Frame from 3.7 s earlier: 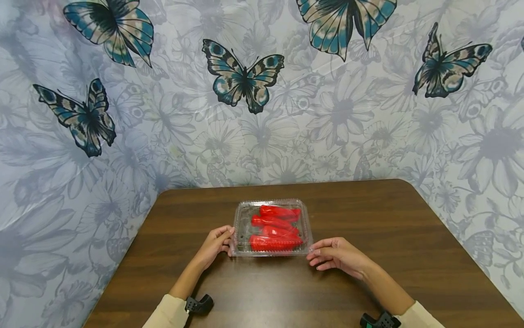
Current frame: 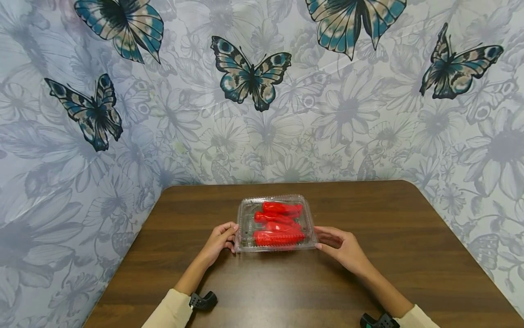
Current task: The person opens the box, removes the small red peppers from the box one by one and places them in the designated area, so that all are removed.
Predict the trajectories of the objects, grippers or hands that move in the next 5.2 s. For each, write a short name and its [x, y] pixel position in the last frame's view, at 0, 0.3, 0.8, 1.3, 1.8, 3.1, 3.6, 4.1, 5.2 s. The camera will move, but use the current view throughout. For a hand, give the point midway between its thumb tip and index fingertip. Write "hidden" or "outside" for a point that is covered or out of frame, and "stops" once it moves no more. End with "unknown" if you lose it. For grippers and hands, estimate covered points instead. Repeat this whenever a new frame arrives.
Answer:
right hand: [316, 239] [316, 239] [316, 240] [316, 238] [314, 236] [315, 224] [315, 217] [314, 210] [313, 204]

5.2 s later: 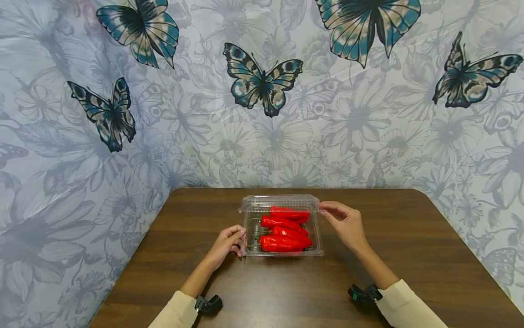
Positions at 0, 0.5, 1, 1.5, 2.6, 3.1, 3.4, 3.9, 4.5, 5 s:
right hand: [322, 211] [321, 209] [321, 207] [319, 204] [317, 200] stops

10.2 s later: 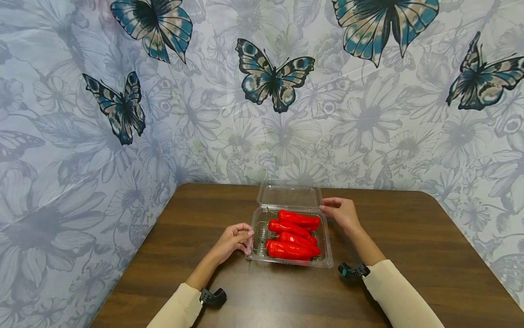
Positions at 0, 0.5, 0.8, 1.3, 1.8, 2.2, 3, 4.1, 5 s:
right hand: [322, 205] [326, 205] [323, 204] [313, 213] [303, 226] [297, 234] [291, 244] [286, 249] [286, 252]

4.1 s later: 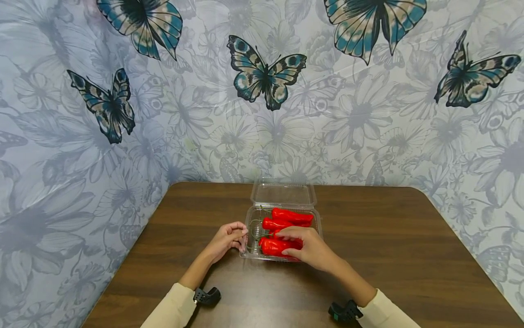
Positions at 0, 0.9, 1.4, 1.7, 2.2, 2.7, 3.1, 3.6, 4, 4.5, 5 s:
small red pepper: [282, 247] [282, 248] [283, 248] [283, 247] [288, 238] [299, 224] [308, 218] [317, 210] [328, 205] [337, 201] [348, 199]
right hand: [279, 246] [279, 249] [280, 250] [279, 249] [286, 240] [299, 225] [308, 215] [318, 207] [329, 200] [340, 195] [352, 193]

